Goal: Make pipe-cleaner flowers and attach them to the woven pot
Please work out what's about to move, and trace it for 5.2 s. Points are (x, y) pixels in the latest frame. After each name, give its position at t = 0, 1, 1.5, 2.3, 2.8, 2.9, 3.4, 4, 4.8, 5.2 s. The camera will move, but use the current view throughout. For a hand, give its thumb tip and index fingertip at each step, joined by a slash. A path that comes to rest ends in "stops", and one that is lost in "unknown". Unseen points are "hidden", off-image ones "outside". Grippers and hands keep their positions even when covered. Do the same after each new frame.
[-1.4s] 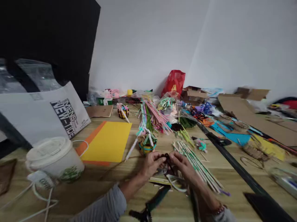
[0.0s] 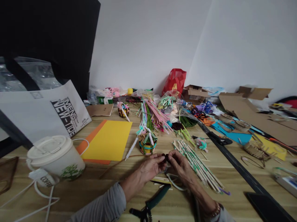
dark brown pipe cleaner: (167, 158) (165, 158) (164, 156) (165, 158) (165, 159) (166, 159) (166, 158) (167, 161) (165, 162) (165, 165)
left hand: (165, 159)/(164, 157) (168, 161)/(167, 160) (166, 158)/(165, 158) (166, 160)/(164, 158) (167, 161)/(166, 160) (167, 161)/(166, 160) (166, 159)/(166, 158) (168, 160)/(167, 161) (168, 164)/(166, 160) (166, 165)/(165, 164)
right hand: (169, 157)/(169, 160) (171, 159)/(169, 160) (166, 159)/(168, 160) (167, 160)/(166, 163) (167, 162)/(166, 165) (167, 162)/(165, 165) (170, 156)/(172, 162) (169, 155)/(167, 168) (168, 160)/(167, 167) (168, 165)/(168, 168)

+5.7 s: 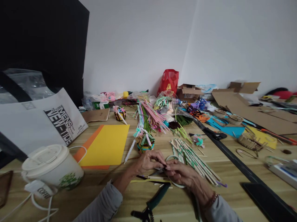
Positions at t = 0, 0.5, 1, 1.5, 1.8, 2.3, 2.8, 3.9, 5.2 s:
dark brown pipe cleaner: (164, 166) (165, 168) (164, 165) (164, 166) (163, 165) (162, 162) (163, 159) (162, 160) (163, 157)
left hand: (165, 167)/(166, 167) (166, 167)/(168, 168) (166, 167)/(164, 164) (165, 168)/(163, 165) (164, 165)/(161, 162) (164, 164)/(165, 162) (164, 159)/(163, 159) (163, 156)/(162, 159) (164, 158)/(164, 155)
right hand: (166, 169)/(166, 170) (168, 167)/(168, 168) (166, 166)/(166, 167) (166, 166)/(166, 167) (164, 164)/(167, 166) (167, 162)/(165, 166) (164, 160)/(167, 162) (163, 160)/(166, 163) (166, 156)/(166, 159)

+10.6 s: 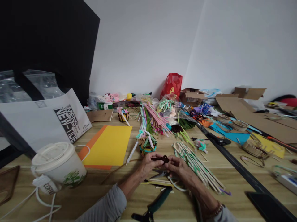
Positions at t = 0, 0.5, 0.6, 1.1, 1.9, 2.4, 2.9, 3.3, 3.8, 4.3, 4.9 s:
dark brown pipe cleaner: (164, 159) (164, 161) (164, 161) (165, 162) (164, 162) (165, 166) (162, 167) (164, 165) (164, 160) stops
right hand: (164, 164)/(166, 165) (165, 166)/(169, 167) (166, 166)/(169, 166) (166, 163)/(168, 165) (166, 164)/(168, 164) (168, 165)/(168, 166) (168, 167)/(165, 171) (167, 162)/(168, 170) (167, 160)/(168, 165) (167, 162)/(168, 166) (168, 163)/(167, 168)

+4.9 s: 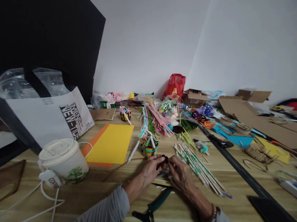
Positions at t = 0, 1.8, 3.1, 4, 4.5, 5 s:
right hand: (169, 163)/(167, 168) (170, 160)/(170, 162) (168, 161)/(171, 166) (168, 161)/(169, 162) (168, 162)/(169, 163) (170, 159)/(170, 161)

